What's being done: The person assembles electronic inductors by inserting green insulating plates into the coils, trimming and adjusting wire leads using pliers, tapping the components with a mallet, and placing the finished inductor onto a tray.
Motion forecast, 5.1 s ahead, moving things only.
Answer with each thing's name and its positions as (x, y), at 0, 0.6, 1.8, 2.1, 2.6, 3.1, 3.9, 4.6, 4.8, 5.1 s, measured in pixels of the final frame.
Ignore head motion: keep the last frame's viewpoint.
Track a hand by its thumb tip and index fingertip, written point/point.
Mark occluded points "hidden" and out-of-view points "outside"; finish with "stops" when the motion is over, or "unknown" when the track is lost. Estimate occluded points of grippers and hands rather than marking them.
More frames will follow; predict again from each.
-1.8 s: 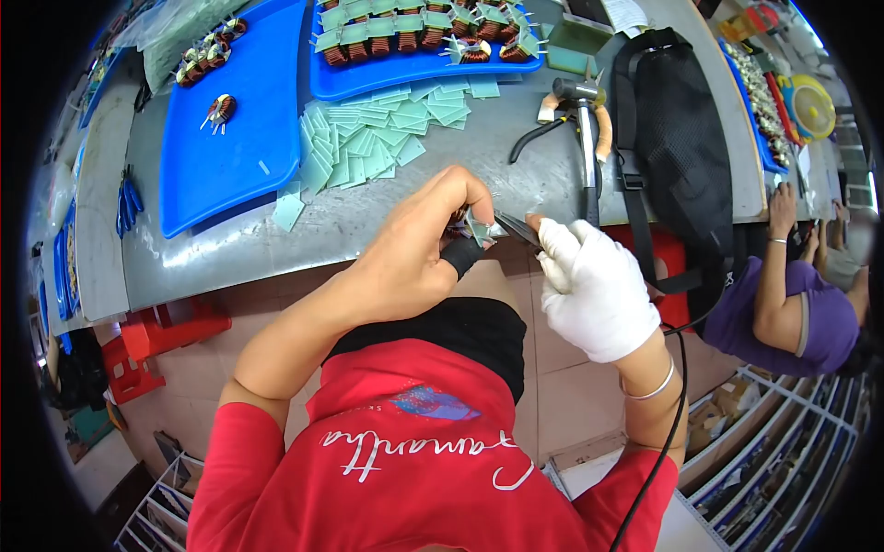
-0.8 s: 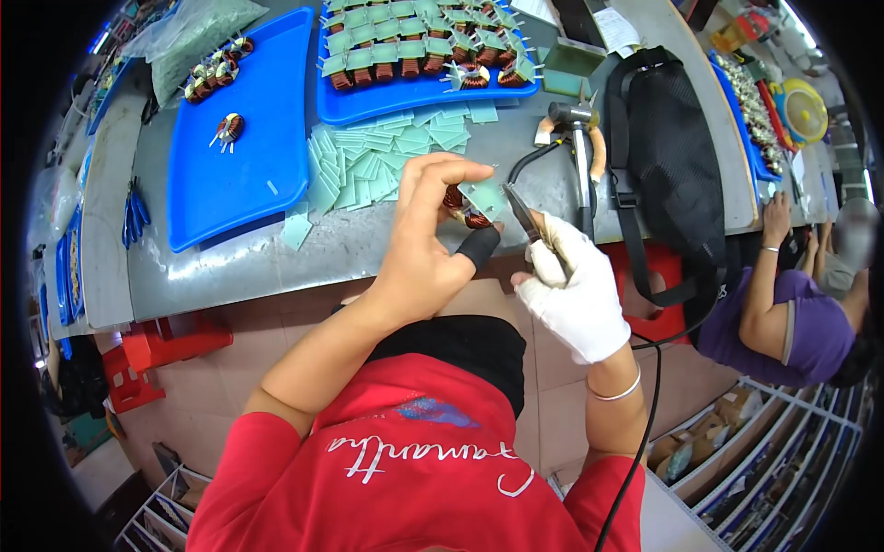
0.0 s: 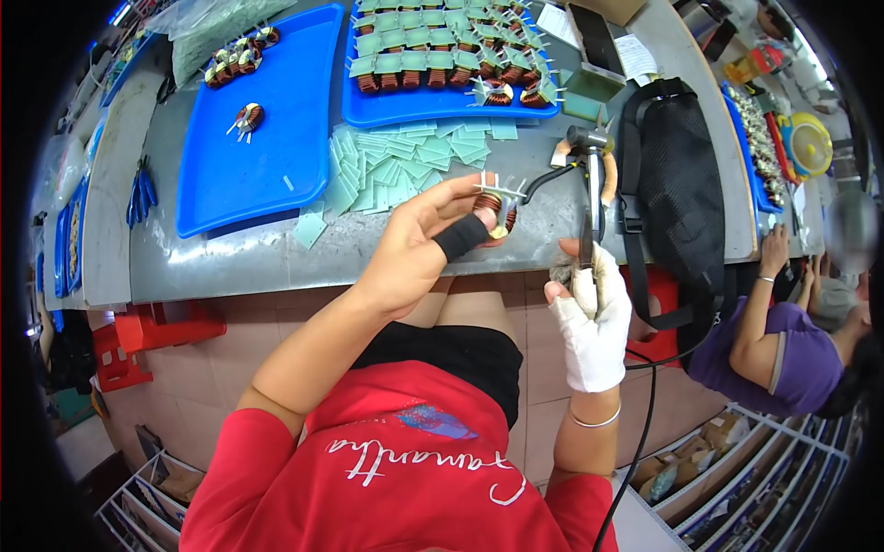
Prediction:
copper coil inductor with green plate: (495, 213) (504, 209) (525, 208) (521, 207) (484, 221) stops
pliers with white wrapped handles: (586, 262) (622, 427) (688, 501) (702, 518) (572, 241) (559, 239) (539, 238) stops
left hand: (496, 224)/(484, 173) (483, 196)/(499, 176) (505, 208)/(514, 169) (498, 214)/(511, 170) (463, 208)/(472, 189) (468, 210)/(476, 179) stops
right hand: (550, 287)/(567, 248) (582, 488)/(543, 473) (695, 522)/(664, 549) (641, 524)/(594, 520) (536, 245)/(565, 216) (526, 243)/(558, 215) (516, 242)/(549, 216) stops

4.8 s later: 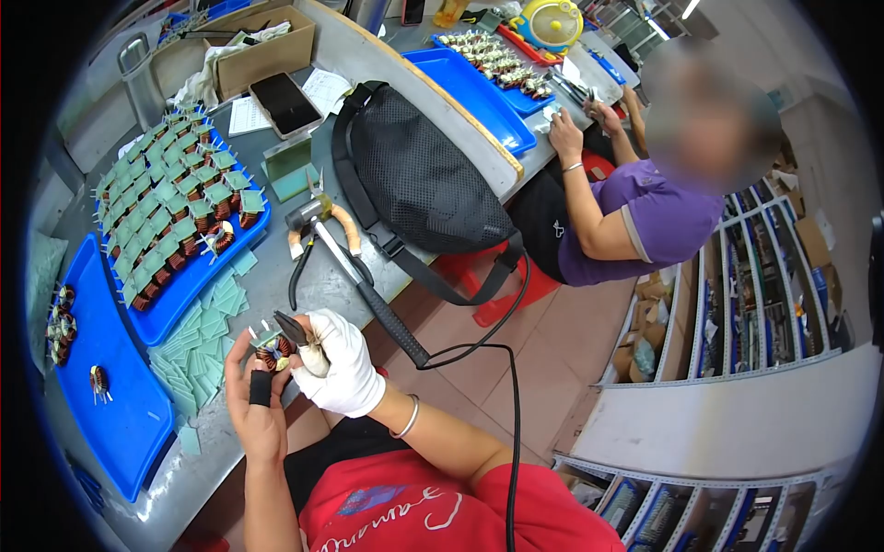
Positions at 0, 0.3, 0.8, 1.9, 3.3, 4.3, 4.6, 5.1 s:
copper coil inductor with green plate: (272, 352) (272, 352) (272, 352) (268, 355) (248, 367) (221, 367) (221, 361) (237, 364)
pliers with white wrapped handles: (305, 341) (303, 344) (299, 345) (293, 349) (423, 314) (368, 325) (354, 337) (321, 341)
mallet with steel shaft and black grip: (351, 272) (351, 272) (351, 272) (351, 272) (403, 305) (346, 318) (331, 327) (300, 336)
left hand: (257, 362)/(249, 330) (256, 361)/(248, 331) (257, 362)/(248, 332) (258, 362)/(248, 332) (242, 369)/(236, 341) (248, 381)/(207, 336) (244, 383)/(211, 337) (224, 380)/(220, 338)
right hand: (298, 356)/(298, 324) (295, 358)/(297, 322) (292, 360)/(294, 323) (295, 365)/(289, 328) (387, 351)/(406, 306) (360, 362)/(353, 335) (345, 377)/(336, 344) (315, 395)/(291, 348)

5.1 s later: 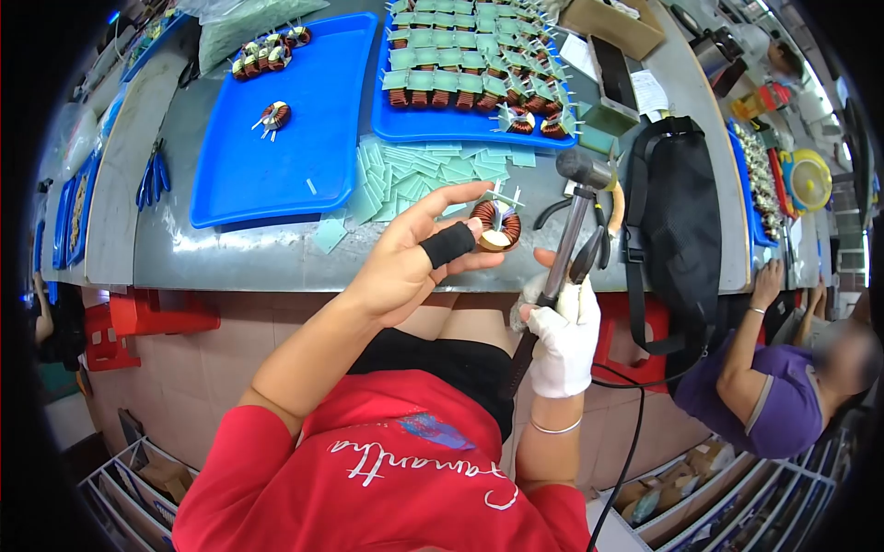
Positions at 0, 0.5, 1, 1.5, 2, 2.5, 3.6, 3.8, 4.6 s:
copper coil inductor with green plate: (496, 224) (509, 238) (499, 228) (505, 219) (497, 197) (491, 142) (541, 112) (556, 129) (488, 111)
pliers with white wrapped handles: (577, 275) (566, 260) (577, 262) (612, 255) (637, 219) (635, 231) (626, 233) stops
mallet with steel shaft and black grip: (562, 255) (551, 244) (561, 248) (595, 249) (610, 218) (611, 222) (609, 216) stops
left hand: (480, 224)/(492, 190) (490, 242)/(506, 200) (514, 261)/(503, 194) (515, 245)/(501, 182) (511, 219)/(491, 161) (511, 158)/(485, 112) (575, 137)/(568, 91) (577, 145)/(586, 101) (508, 135)/(498, 89)
right hand: (526, 308)/(540, 256) (522, 296)/(539, 225) (525, 301)/(544, 232) (570, 277)/(589, 234) (593, 225)/(621, 198) (584, 230)/(619, 209) (589, 231)/(630, 204) (580, 239)/(631, 200) (584, 233)/(621, 206)

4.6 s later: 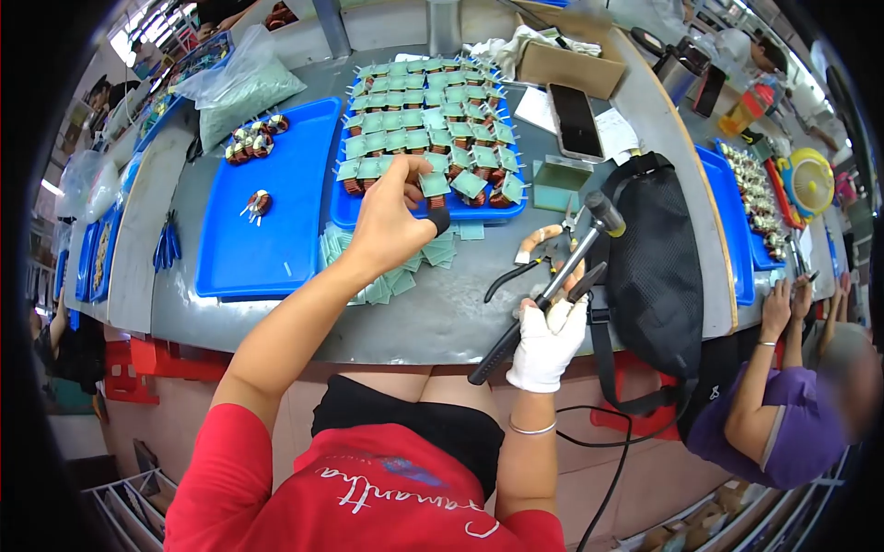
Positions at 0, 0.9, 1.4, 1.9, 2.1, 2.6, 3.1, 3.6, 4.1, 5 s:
copper coil inductor with green plate: (434, 189) (450, 189) (458, 190) stops
left hand: (442, 215)/(428, 171) (463, 207)/(477, 188) (467, 219)/(464, 170) (259, 526)/outside outside (304, 544)/(325, 538) (279, 534)/(301, 533) (283, 530)/(303, 534) (277, 522)/(300, 529) (343, 519)/(351, 508)

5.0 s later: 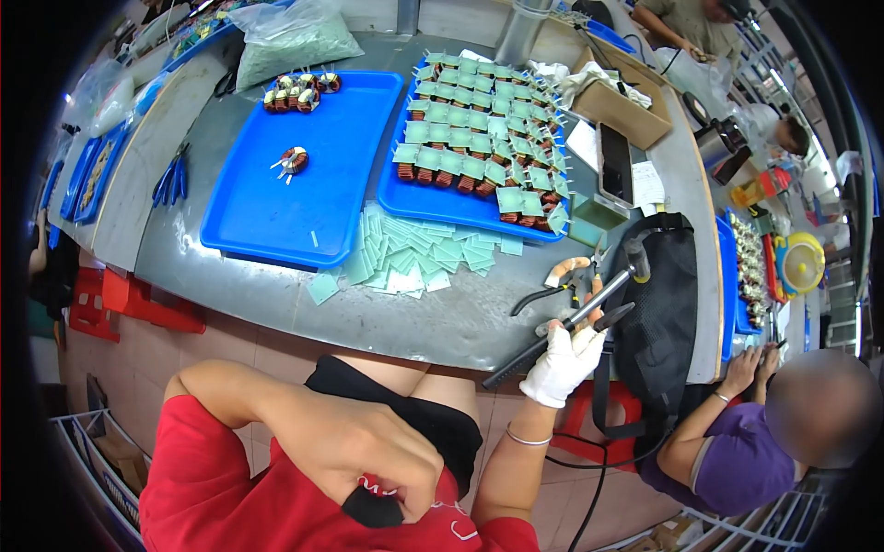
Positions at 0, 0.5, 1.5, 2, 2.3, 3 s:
left hand: (397, 524)/(404, 512) (420, 346)/(446, 318) (431, 182)/(433, 139) (428, 164)/(412, 119) (439, 114)/(415, 83) (438, 316)/(453, 295)

